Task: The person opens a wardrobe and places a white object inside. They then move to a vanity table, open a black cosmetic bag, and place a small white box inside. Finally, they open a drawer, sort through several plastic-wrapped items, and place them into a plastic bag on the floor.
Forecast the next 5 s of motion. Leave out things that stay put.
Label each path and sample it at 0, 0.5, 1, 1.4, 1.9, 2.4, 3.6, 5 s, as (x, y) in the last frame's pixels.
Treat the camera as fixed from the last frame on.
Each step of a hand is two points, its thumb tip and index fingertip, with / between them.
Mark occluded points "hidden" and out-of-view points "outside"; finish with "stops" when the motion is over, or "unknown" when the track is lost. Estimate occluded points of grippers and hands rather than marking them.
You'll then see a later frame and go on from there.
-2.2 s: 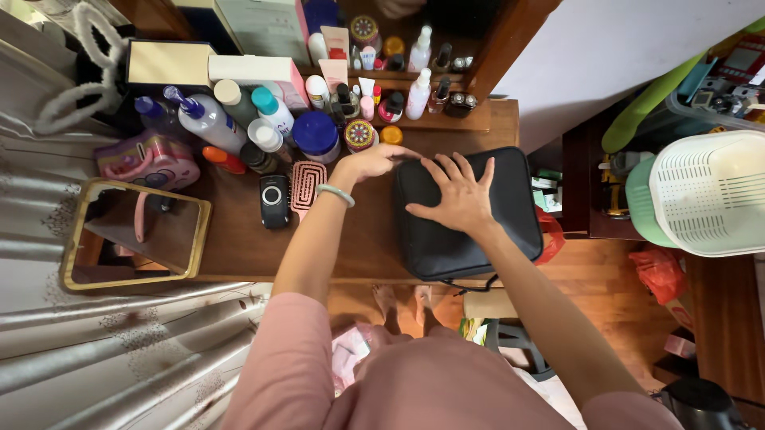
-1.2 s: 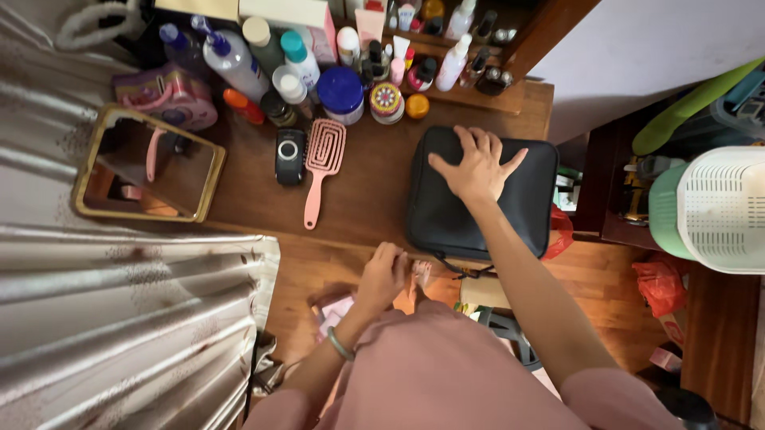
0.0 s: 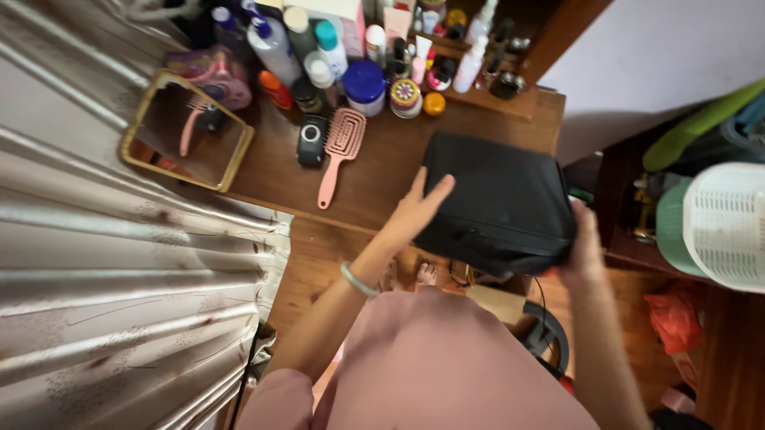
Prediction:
black cosmetic bag: (497, 203) (492, 170) (447, 171) (257, 161) (233, 160) (249, 141) (236, 129) (236, 129)
left hand: (447, 179)/(421, 170) (423, 136)/(412, 123) (330, 160)/(370, 155) (140, 232)/(178, 194) (146, 229)/(179, 193) (160, 201)/(198, 182) (333, 238)/(322, 220) (376, 383)/(367, 366)
right hand: (582, 202)/(550, 194) (592, 137)/(575, 136) (534, 140)/(499, 137) (282, 59)/(269, 77) (208, 60)/(212, 88) (254, 52)/(250, 66) (452, 215)/(443, 207) (418, 360)/(424, 338)

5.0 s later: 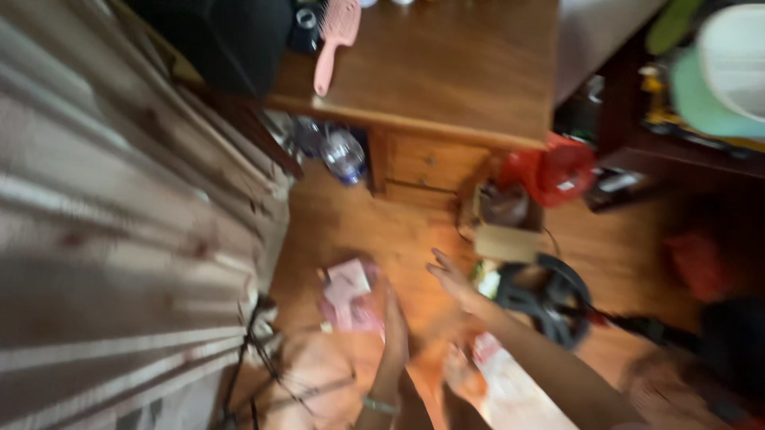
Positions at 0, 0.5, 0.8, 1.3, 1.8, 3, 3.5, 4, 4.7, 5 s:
white cartoon-printed mask packet: hidden hidden hidden (413, 203) (405, 209) (435, 200) (375, 203) (361, 207) (395, 199) (410, 197)
stack of white face masks: hidden hidden hidden hidden hidden (408, 211) (405, 217) (408, 204) (494, 219) (484, 223)
gray-edged plastic mask pouch: hidden hidden hidden hidden hidden hidden (422, 210) (410, 218) (470, 205) (466, 202)
left hand: (386, 291)/(375, 280) (369, 247)/(361, 238) (393, 219)/(380, 208) (405, 227)/(391, 217) (403, 233)/(390, 222) (390, 211)/(393, 210) (370, 224)/(359, 212) (356, 229)/(347, 215) (387, 215)/(384, 204) (409, 217)/(399, 204)
right hand: (430, 268)/(435, 251) (418, 195)/(422, 177) (421, 211)/(426, 202) (411, 268)/(413, 247) (408, 219)/(412, 190) (448, 215)/(446, 207) (406, 220)/(423, 206) (416, 215)/(415, 205) (495, 222)/(509, 210) (485, 228)/(499, 220)

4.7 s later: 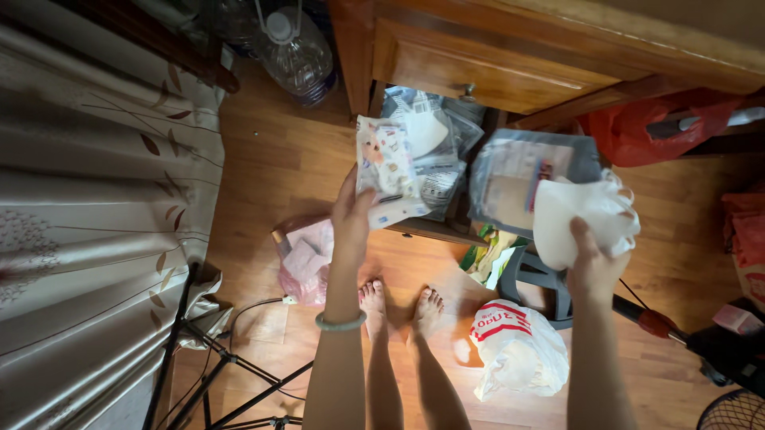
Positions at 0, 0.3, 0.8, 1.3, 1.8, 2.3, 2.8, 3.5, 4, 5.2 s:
white cartoon-printed mask packet: (388, 171) (418, 164) (412, 168) (405, 172) stops
stack of white face masks: (580, 221) (560, 229) (447, 208) (459, 141) (544, 193) (520, 183) (486, 247) (456, 210) (430, 170) (445, 181)
gray-edged plastic mask pouch: (526, 182) (521, 177) (386, 167) (293, 217) (330, 277) stops
gray-edged plastic mask pouch: (423, 129) (423, 129) (423, 129) (419, 118) (484, 163) (430, 182) (440, 200) (430, 179) (426, 154) (457, 183)
left hand: (371, 193)/(365, 166) (411, 192)/(393, 167) (373, 199)/(373, 194) (290, 247)/(278, 236) (329, 269)/(300, 250) (412, 200)/(408, 184) (429, 201)/(430, 190) (415, 199)/(417, 188) (431, 199)/(426, 177) (458, 234)/(464, 176)
right hand: (576, 222)/(605, 200) (556, 234)/(583, 218) (452, 213)/(448, 202) (458, 145)/(461, 145) (542, 195)/(550, 167) (528, 188)/(509, 163) (494, 256)/(466, 209) (464, 212)/(471, 201) (441, 216)/(457, 194) (482, 227)/(468, 198)

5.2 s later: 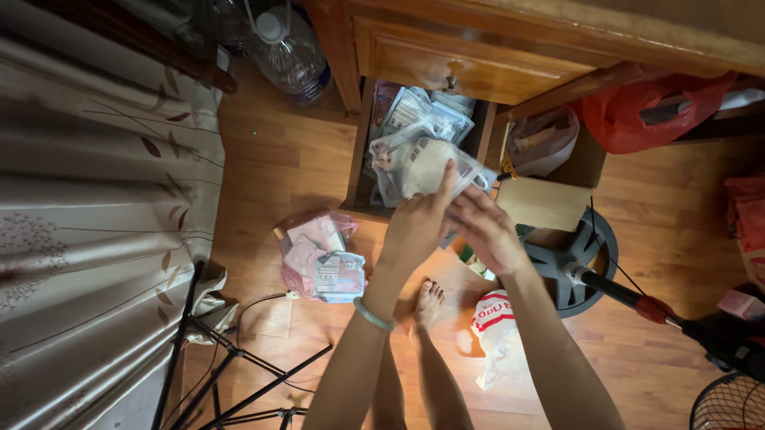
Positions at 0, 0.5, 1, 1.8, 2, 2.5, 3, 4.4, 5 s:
stack of white face masks: (430, 170) (409, 165) (403, 169) hidden hidden hidden hidden hidden hidden
gray-edged plastic mask pouch: (435, 171) (417, 171) (411, 164) (418, 197) (424, 195) hidden hidden hidden hidden
bunch of plastic-wrapped mask packets: (427, 118) (427, 118) (427, 118) (427, 118) (407, 126) (420, 181) (415, 181) (392, 185) (399, 183)
left hand: (446, 221)/(448, 165) (400, 182)/(392, 144) (401, 203)/(411, 192) (396, 200)/(410, 152) (398, 199)/(410, 174) (406, 182)/(413, 171) (398, 191)/(412, 176) stops
right hand: (469, 214)/(456, 186) (427, 174)/(457, 135) (443, 157)/(447, 138) (427, 173)/(413, 172) (443, 133)/(445, 110) (444, 168)/(436, 162) (385, 140)/(390, 102) (427, 82)/(425, 75) (437, 71)/(442, 72)

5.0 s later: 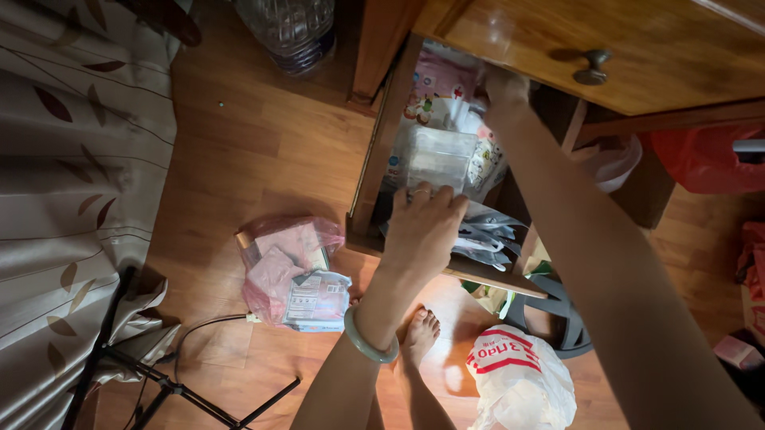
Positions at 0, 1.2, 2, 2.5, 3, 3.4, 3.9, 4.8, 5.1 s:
small white-backed ID photos: hidden (461, 175) (438, 163) (432, 161) (450, 178) (453, 184) (453, 180) (445, 164) (457, 159)
left hand: (444, 221)/(458, 205) (445, 187)/(443, 164) (423, 170)/(421, 162) (433, 168)/(427, 164) (449, 181)/(441, 173) (450, 186)/(439, 179) (452, 185)/(443, 177) (438, 171)/(435, 159) (437, 166)/(434, 156)
right hand: (490, 57)/(492, 60) (489, 127)/(508, 126) (507, 138)/(515, 128) (455, 181)/(457, 158) (531, 92)/(522, 88) (487, 69)/(490, 61) (472, 65)/(484, 50) (524, 142)/(530, 139) (455, 202)/(456, 194)

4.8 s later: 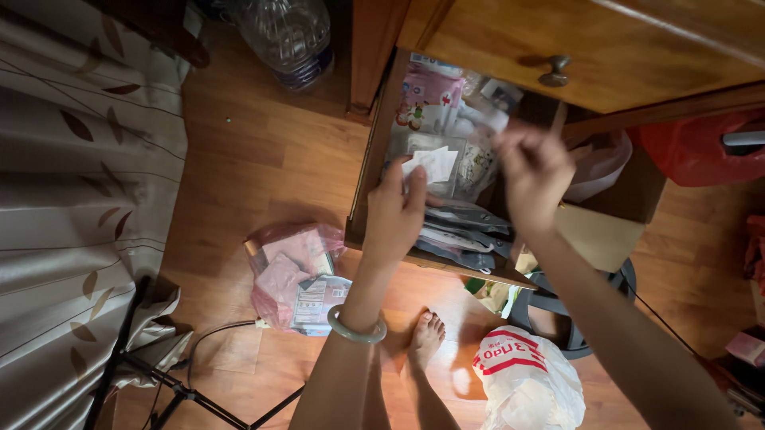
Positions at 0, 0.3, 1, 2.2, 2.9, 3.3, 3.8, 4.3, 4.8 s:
bunch of plastic-wrapped mask packets: (461, 234) (461, 234) (461, 234) (461, 234) (461, 234) (461, 234) (461, 234) (461, 234) (450, 175)
small white-backed ID photos: (430, 165) (441, 160) (429, 163) (416, 167) (412, 170) (408, 167) (403, 171) (402, 171) (362, 184)
left hand: (424, 171)/(422, 161) (422, 167)/(420, 158) (411, 163)/(411, 156) (421, 167)/(412, 161) (416, 166)/(406, 161) (412, 165)/(401, 156) (406, 168)/(396, 161) (406, 168)/(392, 158) (365, 191)/(347, 183)
right hand: (503, 142)/(507, 140) (441, 200)/(441, 192) (454, 168)/(453, 159) (452, 63)/(473, 63) (438, 137)/(444, 125) (480, 144)/(473, 112) (443, 198)/(460, 112) (474, 79)/(526, 80) (477, 173)/(499, 105)

